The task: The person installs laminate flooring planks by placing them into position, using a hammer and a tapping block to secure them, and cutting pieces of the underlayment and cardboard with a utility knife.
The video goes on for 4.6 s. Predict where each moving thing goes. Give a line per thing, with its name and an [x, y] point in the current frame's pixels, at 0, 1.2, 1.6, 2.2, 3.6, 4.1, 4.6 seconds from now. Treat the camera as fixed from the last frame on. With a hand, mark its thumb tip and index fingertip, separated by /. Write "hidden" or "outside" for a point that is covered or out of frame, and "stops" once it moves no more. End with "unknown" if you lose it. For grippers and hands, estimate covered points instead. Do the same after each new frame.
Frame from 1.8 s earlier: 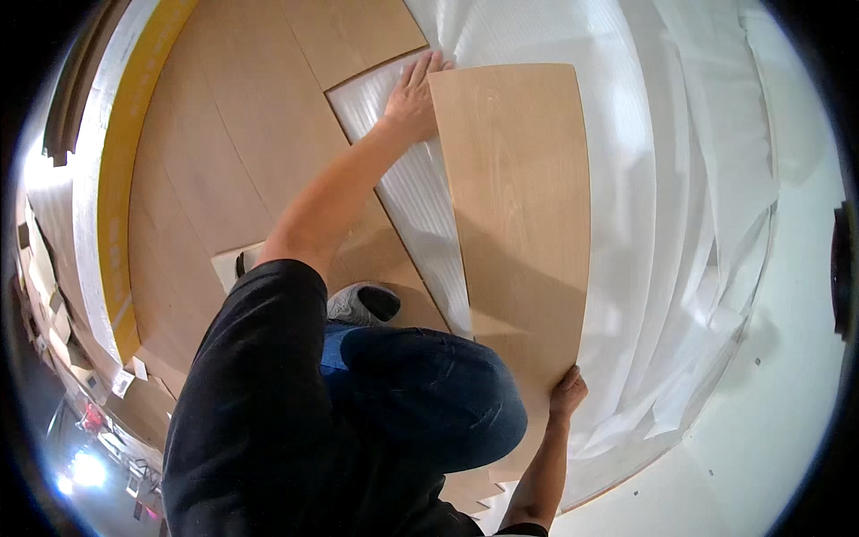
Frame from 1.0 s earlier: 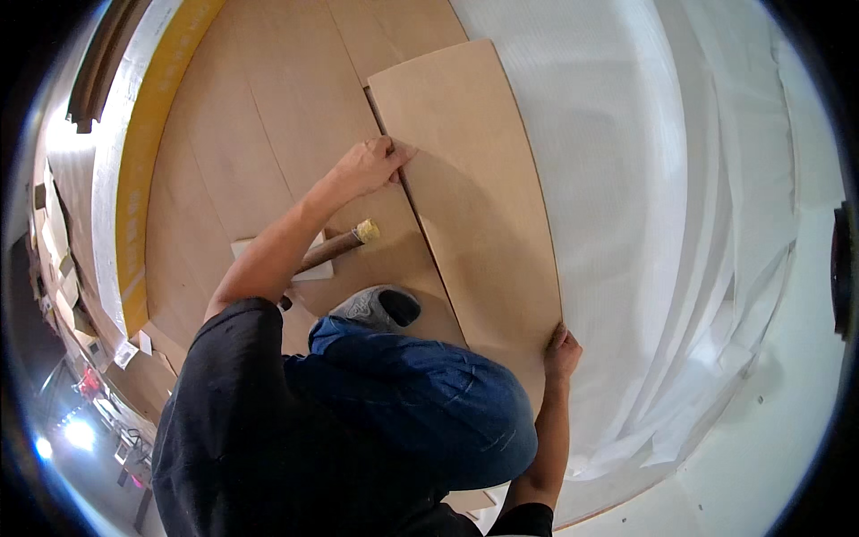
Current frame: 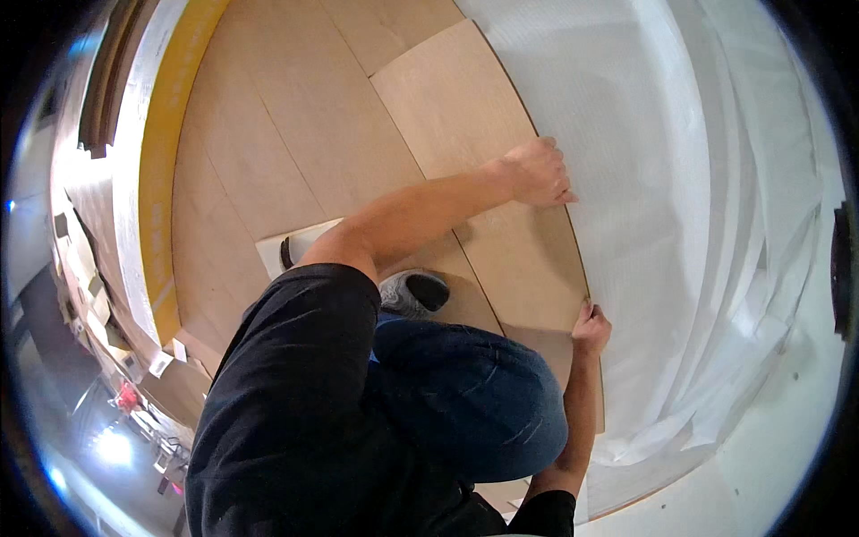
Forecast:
light oak laminate plank: [517, 248] [511, 303] [513, 313] [519, 269] [492, 255] stops
claw hammer: [287, 254] [287, 254] [287, 254] hidden [322, 285] [568, 346] [567, 358]
white tapping block: [298, 247] hidden hidden hidden [279, 272] [424, 212] [543, 181]
left hand: [568, 196]/[547, 183] [500, 134]/[483, 128] [495, 242]/[534, 216] [493, 253]/[539, 210] [273, 289]/[255, 236] [389, 168]/[426, 112] [490, 137]/[561, 118]
right hand: [585, 298]/[586, 313] [590, 374]/[584, 374] [589, 375]/[583, 374] [581, 364]/[591, 359] [359, 281]/[367, 271] [550, 333]/[556, 340] [551, 355]/[557, 363]

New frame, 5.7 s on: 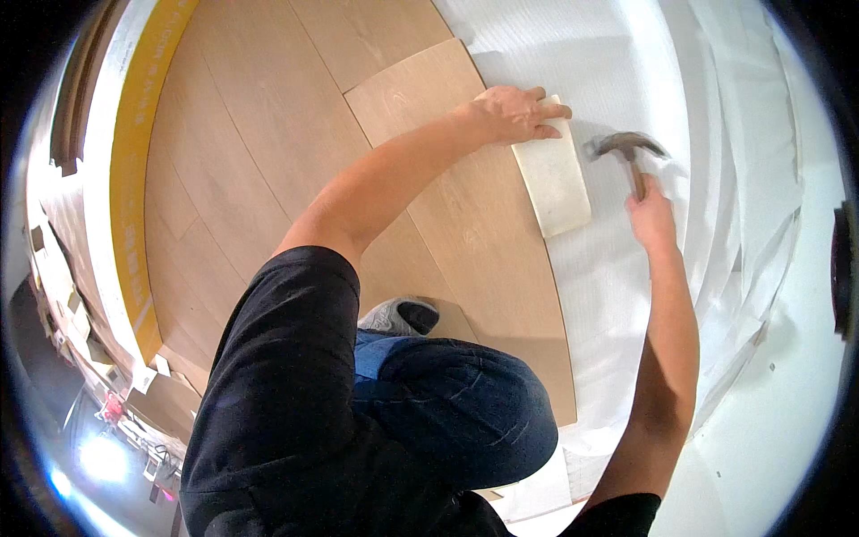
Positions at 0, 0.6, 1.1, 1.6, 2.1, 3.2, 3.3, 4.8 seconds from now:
claw hammer: [635, 172] [651, 169] [654, 167] [638, 214] hidden hidden hidden [612, 83]
white tapping block: [552, 175] [550, 173] [551, 175] [546, 175] [562, 258] [578, 256] [580, 262] [513, 46]
left hand: [556, 134]/[565, 111] [552, 127]/[559, 110] [553, 125]/[561, 116] [540, 127]/[557, 116] [541, 228]/[569, 205] [557, 244]/[591, 219] [559, 246]/[593, 221] [500, 30]/[521, 1]
right hand: [639, 193]/[645, 178] [648, 189]/[654, 173] [641, 185]/[649, 172] [630, 233]/[638, 225] [672, 270]/[672, 267] [658, 299]/[655, 287] [660, 300]/[658, 289] [625, 106]/[630, 98]

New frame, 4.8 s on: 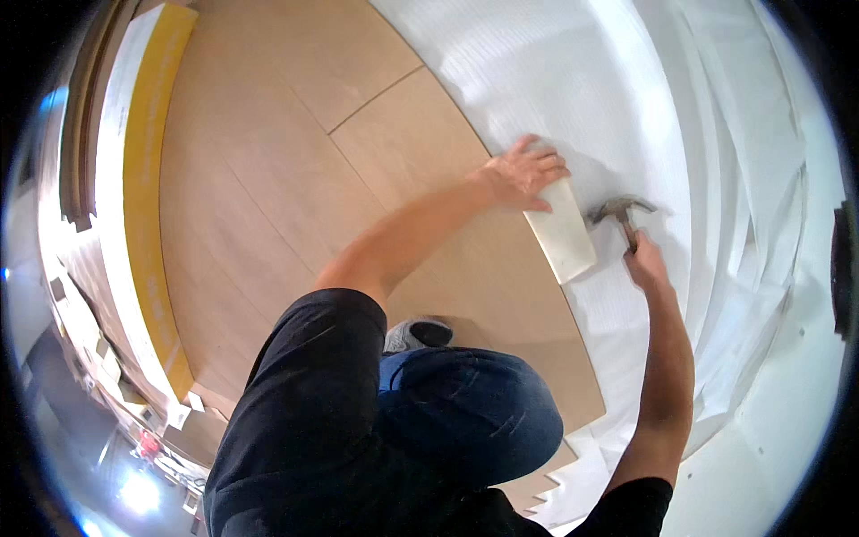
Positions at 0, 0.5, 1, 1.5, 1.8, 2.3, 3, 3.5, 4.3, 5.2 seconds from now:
claw hammer: [627, 228] [559, 245] [580, 293] [509, 417] [527, 393] [490, 386] [564, 367] [563, 361] [561, 402] [559, 399]
white tapping block: [560, 226] [546, 204] [583, 254] [528, 396] [554, 380] [504, 368] [585, 359] [585, 355] [566, 361] [575, 368]
left hand: [551, 211]/[568, 174] [455, 219]/[463, 184] [362, 239]/[358, 205] [390, 186]/[395, 158] [583, 276]/[597, 261] [519, 325]/[549, 317] [526, 337]/[553, 331] [533, 338]/[552, 334] [545, 359]/[560, 357] [564, 360]/[568, 352]
right hand: [634, 251]/[639, 240] [548, 261]/[567, 248] [581, 309]/[591, 300] [500, 424]/[506, 424] [519, 396]/[523, 398] [479, 392]/[483, 394] [555, 372]/[556, 372] [554, 365]/[557, 366] [556, 403]/[555, 401] [552, 400]/[552, 398]

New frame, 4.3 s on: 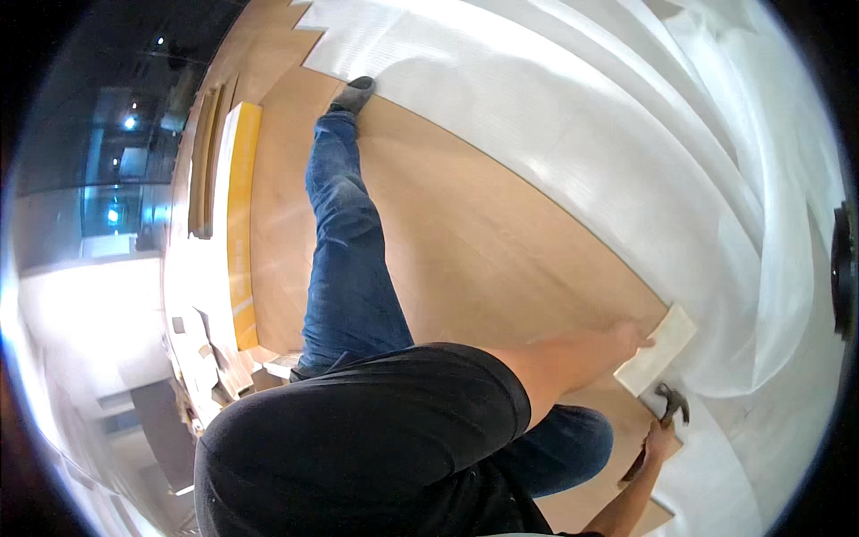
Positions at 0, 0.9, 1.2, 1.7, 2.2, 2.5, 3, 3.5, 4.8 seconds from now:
claw hammer: [667, 416] [664, 412] [677, 426] [674, 419] [664, 414] [663, 408] [656, 357] [656, 343] [608, 229]
white tapping block: [656, 350] [665, 353] [659, 343] [672, 356] [658, 349] [659, 347] [673, 330] [671, 305] [602, 210]
left hand: [628, 351]/[649, 348] [647, 342]/[653, 334] [633, 342]/[650, 335] [647, 359]/[663, 351] [656, 343]/[638, 327] [651, 350]/[634, 337] [333, 225]/[345, 209] [308, 411]/[303, 398] [499, 495]/[487, 492]
right hand: [658, 417]/[660, 417] [654, 414]/[655, 414] [671, 417]/[669, 421] [667, 421]/[669, 423] [650, 422]/[654, 417] [652, 408]/[653, 412] [633, 359]/[643, 367] [634, 343]/[655, 349] [600, 273]/[625, 257]

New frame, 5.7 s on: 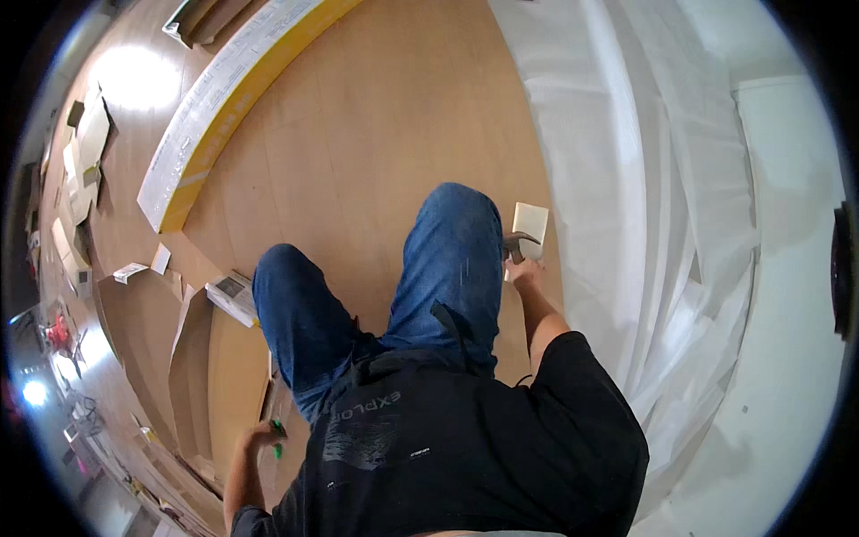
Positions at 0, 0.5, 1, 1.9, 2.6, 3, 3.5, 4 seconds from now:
claw hammer: [515, 251] [534, 215] stops
white tapping block: [529, 231] [533, 200] stops
green utility knife: [278, 435] [210, 256] [330, 108] [210, 160] [216, 142] [271, 74] [334, 22] outside
left hand: [285, 440]/[278, 436] [214, 250]/[214, 245] [255, 148]/[262, 127] [235, 218]/[221, 230] [234, 217]/[220, 229] [233, 225]/[219, 236] [197, 175]/[192, 173] [288, 33]/[279, 21]
right hand: [508, 264]/[527, 258] [537, 131]/[546, 125] [254, 125]/[267, 115] [174, 176]/[175, 188] [174, 164]/[175, 160] [216, 93]/[215, 94] [303, 11]/[288, 19] outside

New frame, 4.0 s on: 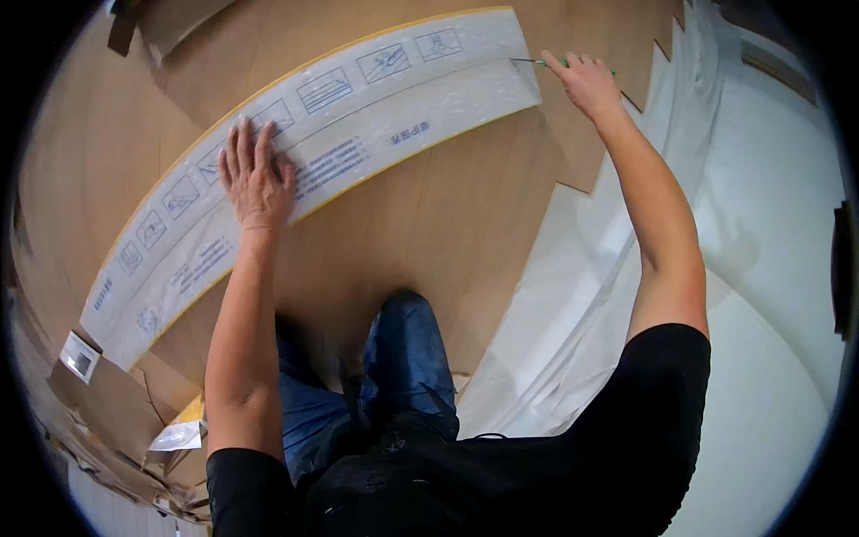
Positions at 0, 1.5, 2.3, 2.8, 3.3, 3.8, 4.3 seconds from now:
green utility knife: [553, 62] [477, 394] [495, 175] [565, 44] stops
white and yellow flooring carton: [298, 141] [264, 121] [251, 147] [293, 130] [314, 140] [269, 142] [269, 142]
laminate plank with tan backing: hidden hidden [348, 124] [348, 124] [348, 124] [341, 149] [306, 171]
left hand: [280, 159]/[271, 121] [277, 164]/[252, 145] [347, 262]/[344, 239] [298, 157]/[315, 151] [237, 32]/[242, 33] [352, 86]/[326, 55] [243, 277]/[207, 225]
right hand: [570, 75]/[548, 55] [468, 386]/[472, 384] [502, 227]/[515, 220] [420, 215]/[437, 189] [422, 222]/[437, 198] [419, 215]/[435, 188] [479, 316]/[489, 306]

